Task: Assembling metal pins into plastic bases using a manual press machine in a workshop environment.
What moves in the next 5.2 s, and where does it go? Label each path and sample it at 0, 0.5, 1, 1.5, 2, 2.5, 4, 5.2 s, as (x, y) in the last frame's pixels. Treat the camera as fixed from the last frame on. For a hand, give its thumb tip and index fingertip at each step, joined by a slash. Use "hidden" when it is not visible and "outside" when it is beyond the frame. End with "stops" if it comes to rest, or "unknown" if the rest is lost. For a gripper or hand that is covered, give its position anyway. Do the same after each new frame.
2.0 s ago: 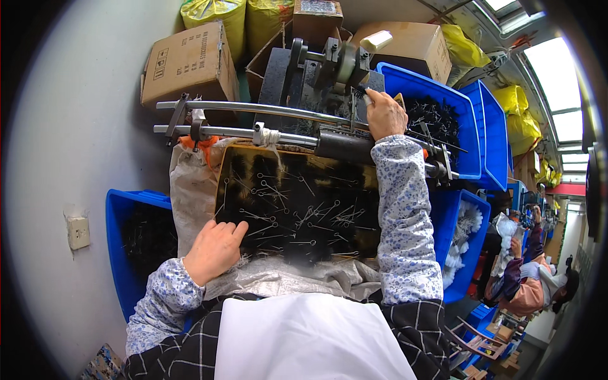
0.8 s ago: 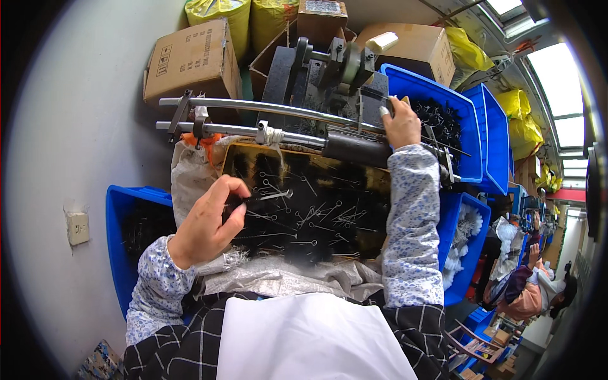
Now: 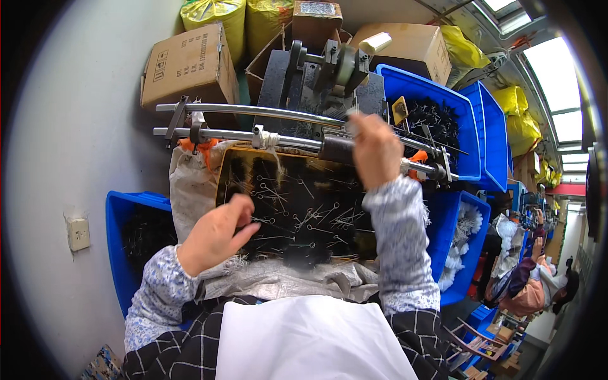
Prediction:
black bristle brush with wire loop: (350, 123) (364, 94) (368, 92) (348, 91) (408, 103) hidden hidden hidden
black bristle brush with wire loop: hidden hidden (251, 234) (254, 225) (273, 198) (349, 121) (359, 93) hidden
black bristle brush with wire loop: hidden hidden hidden hidden hidden hidden (245, 197) (365, 95)
sliding machine carriage with black sleeve: (350, 150) (350, 150) (351, 148) (327, 146) (349, 149) (349, 149) (340, 147) (352, 149)
left hand: (255, 227)/(254, 205) (237, 248)/(243, 231) (248, 245)/(252, 224) (239, 224)/(237, 215) (256, 208)/(255, 197) (257, 214)/(252, 191) (227, 202)/(228, 193) (273, 238)/(291, 221)
right hand: (354, 131)/(351, 118) (374, 103)/(373, 95) (376, 110)/(387, 99) (358, 105)/(368, 95) (417, 100)/(415, 97) (357, 128)/(352, 117) (369, 108)/(379, 96) (377, 102)/(373, 93)

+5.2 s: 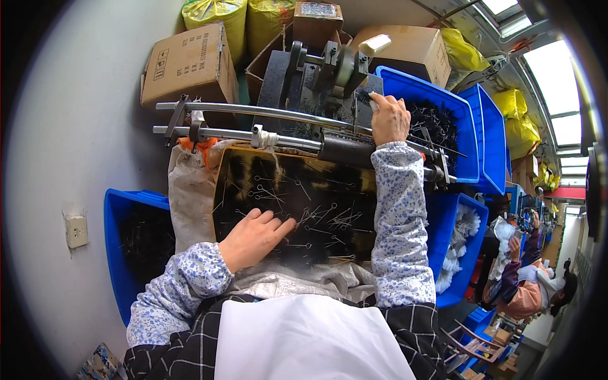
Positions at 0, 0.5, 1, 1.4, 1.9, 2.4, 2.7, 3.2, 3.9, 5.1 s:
black bristle brush with wire loop: (364, 97) (364, 94) (339, 90) (368, 97) hidden hidden hidden hidden hidden hidden
black bristle brush with wire loop: hidden (266, 209) (257, 198) (265, 196) (299, 188) (367, 99) (362, 96) (368, 96) (365, 96) hidden
black bristle brush with wire loop: hidden hidden hidden hidden hidden hidden hidden (254, 202) (250, 194) (361, 95)
sliding machine carriage with black sleeve: (350, 151) (350, 151) (314, 143) (351, 151) (353, 151) (353, 151) (353, 151) (349, 150) stops
left hand: (271, 238)/(289, 221) (272, 223)/(273, 200) (255, 201)/(258, 185) (247, 197)/(248, 183) (276, 193)/(272, 184) (242, 221)/(245, 206) (242, 215)/(246, 209) (257, 212)/(247, 198) (240, 206)/(236, 192) (235, 237)/(240, 220)
right hand: (375, 104)/(372, 96) (376, 103)/(370, 93) (348, 105)/(356, 93) (377, 112)/(384, 101) (426, 108)/(437, 93) (378, 106)/(375, 98) (370, 105)/(366, 93) (376, 115)/(388, 101) (373, 112)/(383, 100) (369, 101)/(369, 93)

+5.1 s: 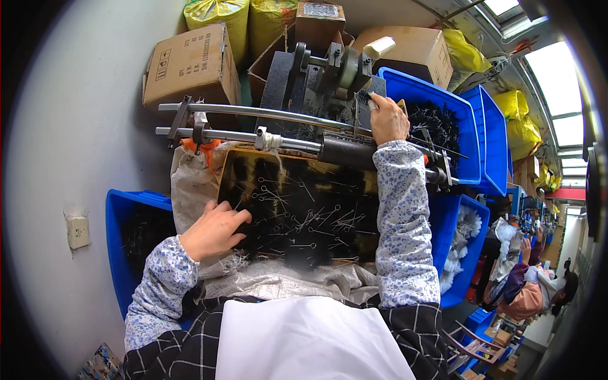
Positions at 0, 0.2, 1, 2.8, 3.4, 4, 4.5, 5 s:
black bristle brush with wire loop: (365, 97) (362, 93) (345, 93) hidden hidden hidden hidden hidden
black bristle brush with wire loop: hidden (248, 218) (243, 197) (365, 97) (370, 97) (361, 97) (403, 116) hidden
black bristle brush with wire loop: hidden hidden hidden (258, 228) (233, 216) (245, 213) hidden hidden
white woven sack: (290, 280) (290, 280) (290, 280) (290, 280) (290, 280) (290, 280) (290, 280) (342, 284)
sliding machine carriage with black sleeve: (350, 152) (350, 152) (322, 147) (350, 152) (350, 152) (340, 149) (356, 153) (356, 153)
left hand: (238, 238)/(243, 221) (249, 229)/(255, 217) (233, 203)/(239, 191) (257, 233)/(261, 224) (236, 219)/(239, 210) (237, 216)/(240, 208) (201, 255)/(203, 240) (209, 254)/(211, 251)
right hand: (373, 102)/(372, 94) (372, 99)/(367, 92) (355, 108)/(365, 96) (371, 104)/(372, 96) (381, 114)/(393, 101) (370, 110)/(380, 98) (408, 107)/(402, 101) (381, 295)/(375, 287)

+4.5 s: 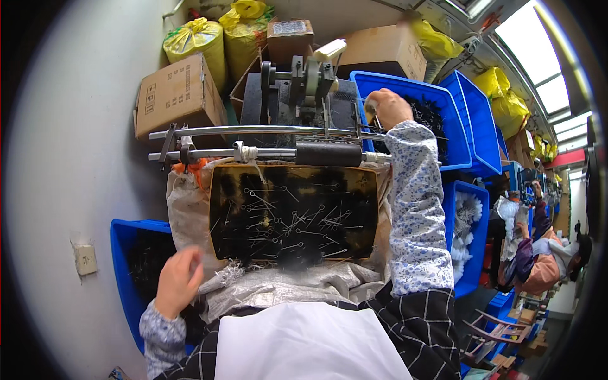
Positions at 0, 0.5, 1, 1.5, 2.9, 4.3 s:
white woven sack: (287, 285) (334, 281) (352, 281) (358, 278) (295, 292) (292, 301)
left hand: (200, 269)/(200, 255) (210, 271)/(212, 268) (271, 242)/(272, 241) (304, 234)/(304, 234) (246, 276)/(249, 264) (242, 269)/(245, 266)
right hand: (377, 102)/(371, 98) (383, 290)/(376, 282) (341, 331)/(342, 329) (352, 327)/(352, 324) (339, 299)/(340, 281) (331, 311)/(338, 309)

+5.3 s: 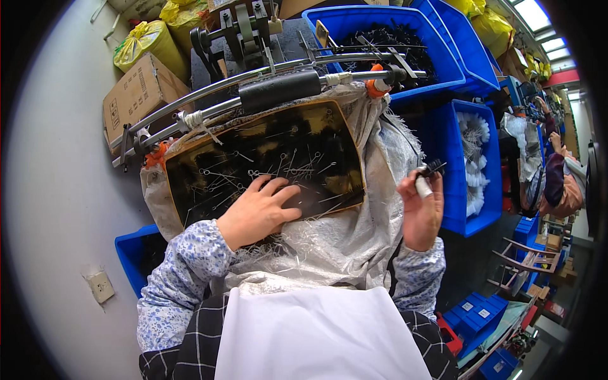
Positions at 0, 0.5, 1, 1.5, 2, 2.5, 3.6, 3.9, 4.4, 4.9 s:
black bristle brush with wire loop: (431, 168) hidden hidden hidden (327, 172) (332, 218) (354, 228) (348, 237) (326, 89) (284, 40)
yellow rectangular tray: (268, 169) (268, 169) (268, 169) (268, 169) (268, 169) (268, 169) (275, 184) (276, 190) (267, 186) (267, 186)
white woven sack: (318, 245) (318, 245) (318, 245) (318, 245) (318, 245) (318, 245) (314, 278) (304, 273) (288, 260) (288, 260)
left hand: (279, 226)/(296, 215) (260, 208)/(261, 193) (257, 228)/(265, 223) (254, 225)/(267, 206) (264, 198)/(270, 189) (289, 209)/(310, 197) (317, 274)/(319, 244) (271, 286)/(286, 255) (258, 217)/(257, 196) (244, 219)/(244, 206)
right hand: (421, 182)/(422, 168) (321, 212)/(322, 192) (297, 183)/(299, 162) (273, 181)/(284, 161) (322, 182)/(329, 163) (341, 224)/(331, 217) (362, 230)/(345, 218) (356, 240)/(339, 228) (338, 99)/(328, 80) (294, 42)/(289, 36)

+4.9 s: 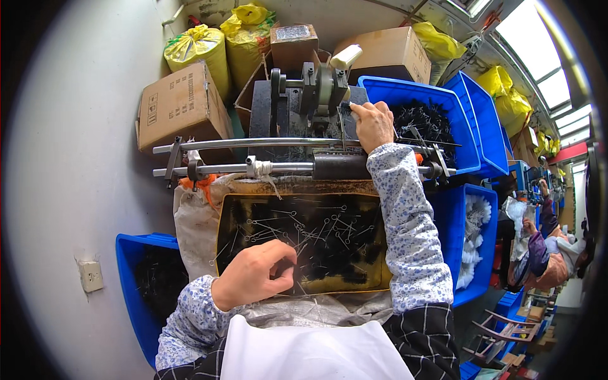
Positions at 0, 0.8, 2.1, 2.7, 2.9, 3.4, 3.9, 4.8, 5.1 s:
black bristle brush with wire loop: (287, 271) (295, 267) (305, 210) (348, 109) (347, 109) (353, 108) (334, 108) hidden hidden
black bristle brush with wire loop: hidden hidden hidden (248, 253) (247, 251) (269, 243) (284, 234) (326, 164) (348, 108)
sliding machine carriage with black sleeve: (346, 166) (344, 166) (346, 165) (346, 165) (346, 165) (346, 165) (323, 165) (346, 165) (346, 165)
left hand: (290, 273)/(293, 262) (289, 265)/(292, 252) (288, 226)/(283, 213) (248, 261)/(251, 246) (244, 257)/(250, 244) (263, 252)/(271, 237) (264, 246)/(271, 232) (298, 229)/(290, 208) (308, 274)/(316, 260)
right hand: (356, 115)/(352, 107) (363, 122)/(370, 109) (338, 185)/(330, 166) (356, 113)/(355, 106) (359, 114)/(354, 106) (364, 120)/(372, 106) (346, 121)/(352, 108) (339, 162)/(326, 151) (359, 113)/(357, 107)

